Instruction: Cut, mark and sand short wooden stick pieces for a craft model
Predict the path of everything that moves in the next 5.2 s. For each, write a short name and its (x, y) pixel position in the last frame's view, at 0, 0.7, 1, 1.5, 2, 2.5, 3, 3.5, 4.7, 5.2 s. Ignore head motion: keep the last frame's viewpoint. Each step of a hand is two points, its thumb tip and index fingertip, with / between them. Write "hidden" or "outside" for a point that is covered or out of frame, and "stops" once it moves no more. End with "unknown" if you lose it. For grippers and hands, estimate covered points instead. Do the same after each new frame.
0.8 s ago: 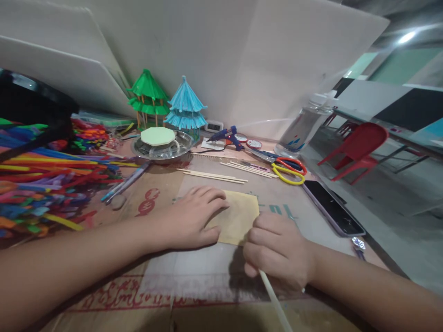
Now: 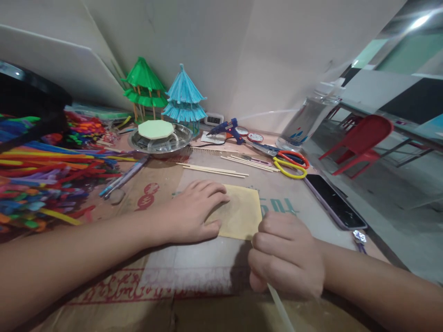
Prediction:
thin wooden stick: (275, 298) (247, 208) (246, 204) (242, 192) (237, 192) (238, 188) (233, 190) (237, 187) (261, 171) (273, 154)
right hand: (241, 274)/(246, 262) (225, 221)/(225, 231) (226, 220)/(225, 230) (225, 218)/(225, 227) (223, 218)/(222, 227) (224, 216)/(223, 225) (223, 216)/(221, 224) (224, 214)/(223, 223) (253, 167)/(256, 185) (261, 162)/(266, 176)

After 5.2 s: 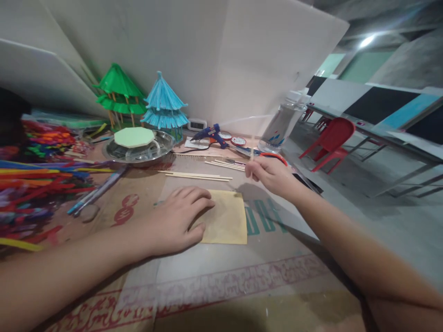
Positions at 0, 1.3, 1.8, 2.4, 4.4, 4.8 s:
thin wooden stick: (251, 158) hidden (236, 166) stops
thin wooden stick: (196, 174) (224, 157) (238, 177) (242, 183) (162, 213) (181, 169)
scissors with yellow and red handles: (264, 155) (264, 155) (264, 155) (264, 155) (264, 161) (295, 157)
left hand: (202, 224)/(214, 207) (202, 224)/(214, 206) (202, 223)/(215, 206) (214, 219)/(211, 219) (206, 202)/(220, 198) (237, 144)/(244, 160)
right hand: (242, 166)/(247, 178) (223, 172)/(224, 175) (230, 186)/(229, 196) (218, 203)/(221, 205) (269, 164)/(267, 149) (289, 159)/(268, 154)

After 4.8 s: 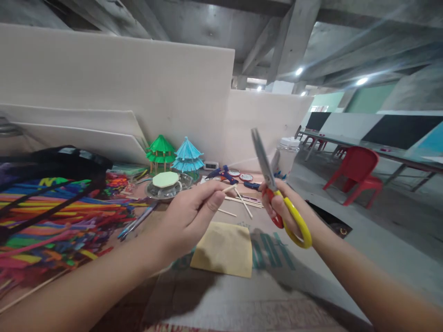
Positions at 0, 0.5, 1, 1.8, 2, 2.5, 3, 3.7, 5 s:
scissors with yellow and red handles: (278, 194) (261, 222) (258, 226) (263, 219) (260, 223) (260, 228) (259, 229) (260, 230) (264, 219)
left hand: (224, 190)/(233, 198) (215, 194)/(227, 196) (215, 199)/(222, 200) (214, 194)/(220, 186) (213, 192)/(221, 190) (216, 196)/(221, 196) (217, 197)/(222, 197) (218, 201)/(218, 210) (218, 198)/(229, 196)
right hand: (269, 196)/(261, 191) (262, 241)/(239, 212) (257, 250)/(235, 216) (258, 234)/(241, 215) (255, 243)/(237, 215) (249, 249)/(233, 212) (253, 253)/(233, 218) (239, 242)/(239, 225) (260, 233)/(243, 211)

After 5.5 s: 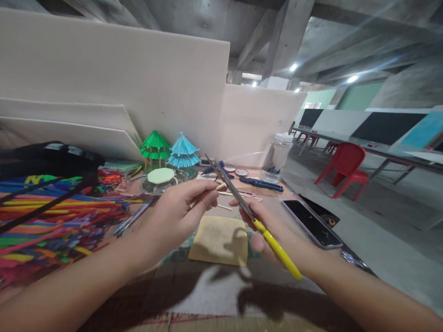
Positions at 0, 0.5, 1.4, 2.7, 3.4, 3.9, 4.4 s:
left hand: (217, 194)/(225, 196) (218, 196)/(223, 197) (215, 189)/(222, 190) (208, 191)/(211, 205) (213, 194)/(222, 191) (216, 189)/(216, 190) (216, 193)/(216, 199)
right hand: (248, 243)/(228, 203) (244, 241)/(230, 209) (238, 234)/(230, 207) (236, 234)/(231, 217) (250, 231)/(233, 212) (236, 234)/(231, 215) (235, 237)/(234, 224)

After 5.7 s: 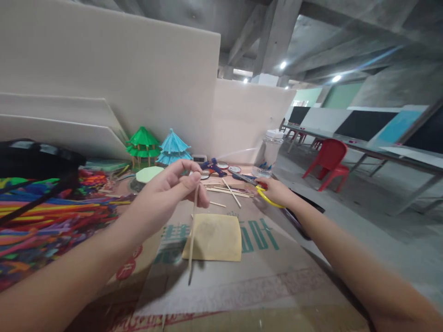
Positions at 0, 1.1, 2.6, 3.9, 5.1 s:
thin wooden stick: (193, 231) (252, 182) (245, 218) (238, 218) (234, 224)
left hand: (207, 173)/(200, 177) (214, 203)/(210, 200) (214, 250)/(210, 249) stops
right hand: (255, 192)/(254, 182) (236, 190)/(229, 204) (221, 241)/(222, 250) stops

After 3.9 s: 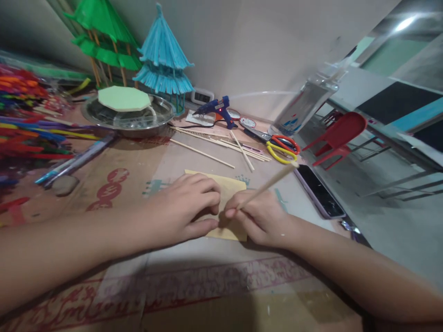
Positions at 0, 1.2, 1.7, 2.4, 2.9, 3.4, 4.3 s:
thin wooden stick: (263, 190) (254, 197) (254, 190) (266, 166) (263, 166) (258, 172) (263, 185)
left hand: (217, 221)/(213, 219) (217, 220)/(214, 218) (216, 221)/(212, 219) (214, 218)/(214, 214) (215, 219)/(215, 213) (223, 214)/(219, 215) (215, 218)/(218, 209)
right hand: (230, 217)/(228, 225) (231, 218)/(229, 229) (232, 222)/(229, 229) (255, 169)/(251, 189) (256, 169)/(248, 185) (236, 187)/(234, 195) (233, 207)/(229, 217)

